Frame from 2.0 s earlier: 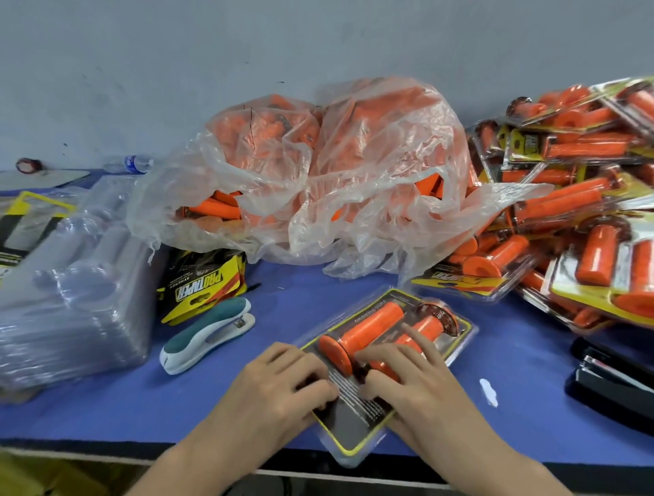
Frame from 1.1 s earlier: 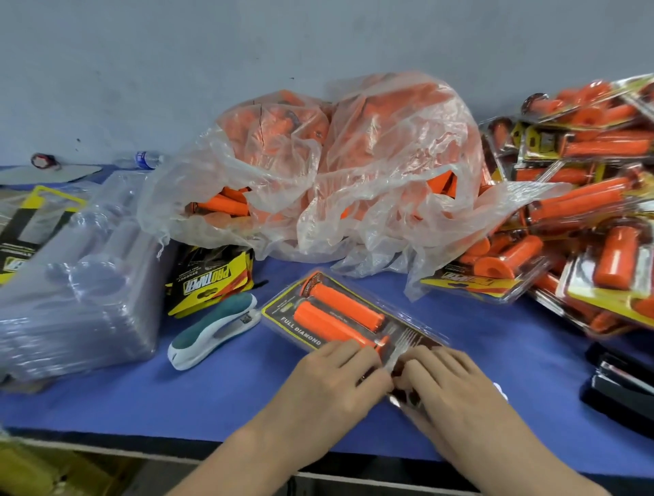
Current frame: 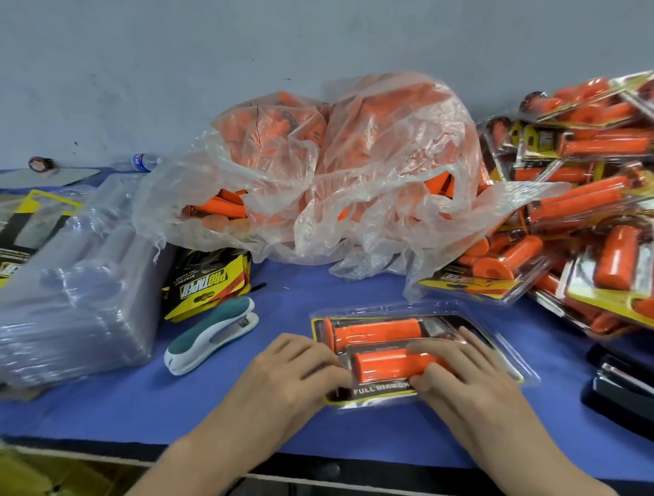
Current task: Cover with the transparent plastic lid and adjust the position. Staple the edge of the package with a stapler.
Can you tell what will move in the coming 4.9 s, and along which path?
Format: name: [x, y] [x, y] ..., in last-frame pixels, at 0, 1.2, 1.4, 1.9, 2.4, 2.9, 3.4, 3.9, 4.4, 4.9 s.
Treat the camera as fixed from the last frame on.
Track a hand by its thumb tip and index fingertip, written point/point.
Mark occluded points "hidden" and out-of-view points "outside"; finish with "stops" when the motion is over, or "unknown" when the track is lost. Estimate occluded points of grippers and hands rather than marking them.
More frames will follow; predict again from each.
blister pack of orange handle grips: [409, 355] [416, 369] [417, 368] [407, 375] [379, 334] [374, 333] [372, 338] [386, 334] [385, 333] [384, 321]
teal and white stapler: [211, 333] [211, 333] [211, 333] [211, 333] [211, 333] [211, 333] [211, 333] [211, 333] [255, 331] [332, 398]
left hand: [343, 386]/[349, 379] [349, 389]/[331, 380] [347, 392]/[336, 384] [355, 431]/[346, 431] [404, 414]/[390, 410] [403, 407]/[394, 406] [393, 385]/[384, 387] [297, 339]/[286, 331] [276, 333]/[259, 326] [359, 344]/[354, 402]
right hand: [421, 375]/[428, 385] [365, 412]/[374, 417] [376, 425]/[378, 426] [417, 452]/[396, 450] [423, 383]/[415, 399] [423, 392]/[421, 408] [406, 405]/[407, 391] [410, 397]/[417, 393] [407, 393]/[412, 390] [390, 374]/[393, 374]

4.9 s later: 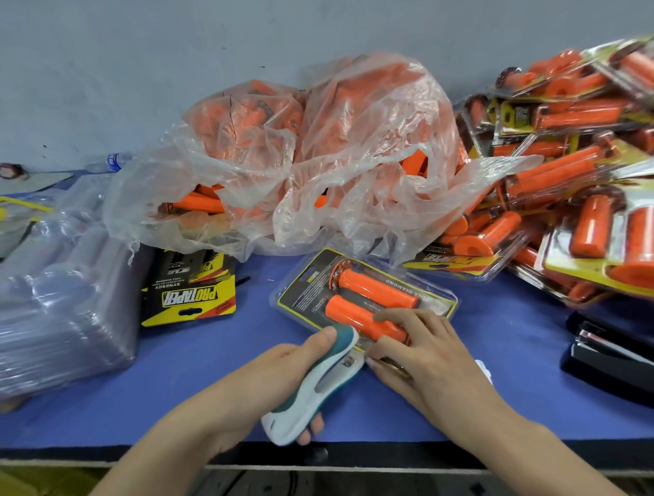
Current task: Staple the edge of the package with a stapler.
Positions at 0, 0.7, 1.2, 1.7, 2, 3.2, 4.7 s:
blister pack of orange handle grips: [366, 305] [363, 304] [363, 302] [362, 317] [365, 323] [365, 341] [395, 323]
teal and white stapler: [312, 384] [328, 383] [272, 358] [194, 335] stops
left hand: [339, 329]/[339, 387] [358, 324]/[355, 386] [303, 306]/[290, 364] [305, 355]/[294, 316] [318, 355]/[333, 351] [318, 375]/[328, 368] [323, 354]/[327, 338]
right hand: [373, 357]/[377, 356] [360, 370]/[358, 323] [371, 348]/[367, 335] [405, 361]/[393, 363] [414, 358]/[397, 353] [432, 355]/[382, 337] [383, 344]/[383, 351]

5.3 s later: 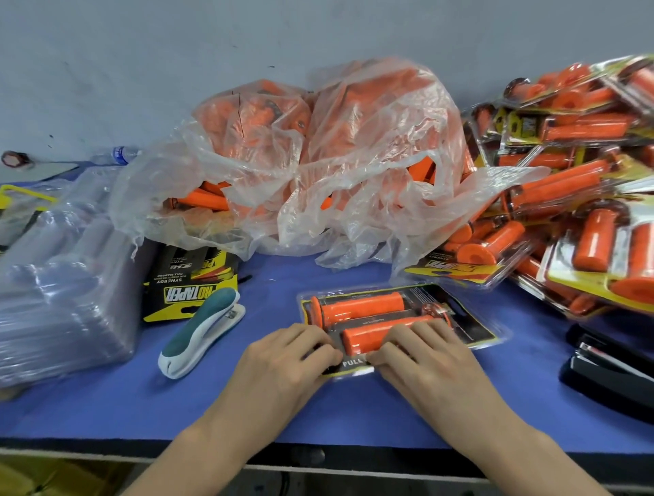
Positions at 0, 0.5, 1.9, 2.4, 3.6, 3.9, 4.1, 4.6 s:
blister pack of orange handle grips: [393, 327] [347, 316] [323, 317] [324, 316] [340, 316] [335, 317] [334, 317] [348, 275]
teal and white stapler: [200, 332] [200, 332] [207, 320] [276, 405] [318, 390] [292, 383] [226, 351] [205, 330]
left hand: [331, 366]/[330, 363] [269, 337]/[272, 332] [218, 325]/[200, 320] [301, 349]/[286, 432] [354, 347]/[342, 400] [323, 334]/[314, 398] [251, 309]/[219, 365] [312, 303]/[303, 303]
right hand: [377, 350]/[387, 361] [422, 339]/[433, 353] [384, 360]/[371, 351] [402, 356]/[364, 350] [370, 377]/[355, 346] [366, 370]/[353, 338] [366, 358]/[353, 351] [373, 266]/[384, 225]

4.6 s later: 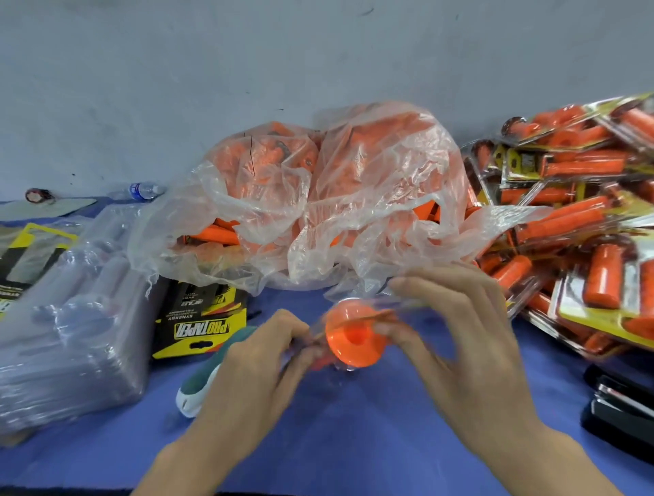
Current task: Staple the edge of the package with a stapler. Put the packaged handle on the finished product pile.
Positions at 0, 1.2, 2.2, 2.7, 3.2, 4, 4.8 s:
blister pack of orange handle grips: [363, 329] [374, 378] [520, 236] outside outside hidden hidden
clear plastic clamshell: [80, 284] [80, 284] [80, 284] [80, 284] [80, 284] [80, 284] [71, 270]
left hand: [325, 348]/[315, 348] [310, 291]/[317, 299] [411, 307]/[409, 292] unknown
right hand: [385, 314]/[394, 275] [419, 337]/[399, 363] [594, 263]/[551, 321] unknown

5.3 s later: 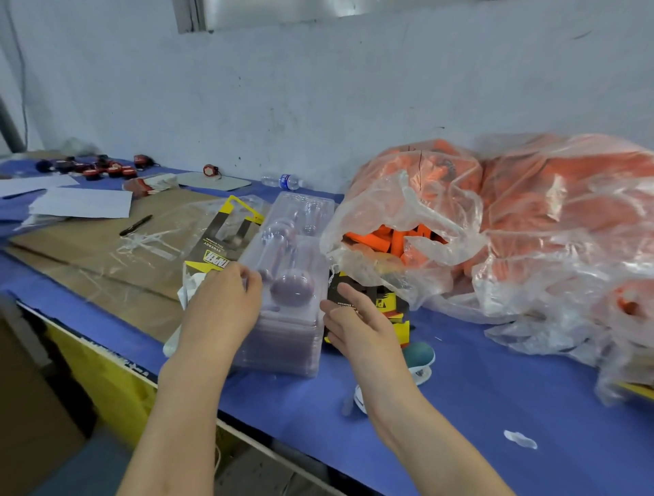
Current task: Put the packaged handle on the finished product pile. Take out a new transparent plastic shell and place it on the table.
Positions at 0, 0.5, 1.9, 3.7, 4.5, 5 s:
clear plastic clamshell: [286, 256] [282, 257] [280, 257] [313, 105] outside outside
left hand: [252, 269]/[248, 271] [247, 260]/[252, 268] [247, 256]/[251, 268] [148, 188]/[178, 189] [463, 354]/[457, 371] [436, 376]/[427, 405]
right hand: [327, 306]/[329, 283] [341, 297]/[342, 278] [297, 287]/[290, 272] [481, 146]/[448, 166] outside outside

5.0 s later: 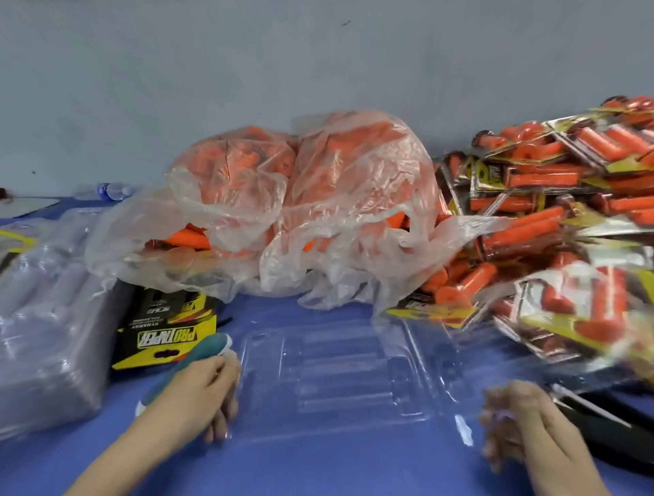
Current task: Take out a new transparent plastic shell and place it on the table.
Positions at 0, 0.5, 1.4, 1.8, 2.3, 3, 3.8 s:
clear plastic clamshell: [424, 368] [431, 366] [403, 369] [409, 379] [406, 377] [411, 372] [411, 372]
black and yellow insert card: [166, 326] [166, 326] [166, 326] [171, 323] [157, 308] [124, 225] [257, 301]
left hand: [235, 361]/[228, 392] [244, 370]/[234, 391] [232, 370]/[228, 381] [168, 328]/[175, 306] [177, 318]/[181, 317] outside/[33, 225] [162, 291]/[183, 299]
right hand: [512, 390]/[483, 398] [503, 402]/[481, 391] [370, 368]/[356, 372] [349, 374]/[343, 355] [359, 384]/[350, 355] [342, 317]/[336, 276] [345, 294]/[323, 297]

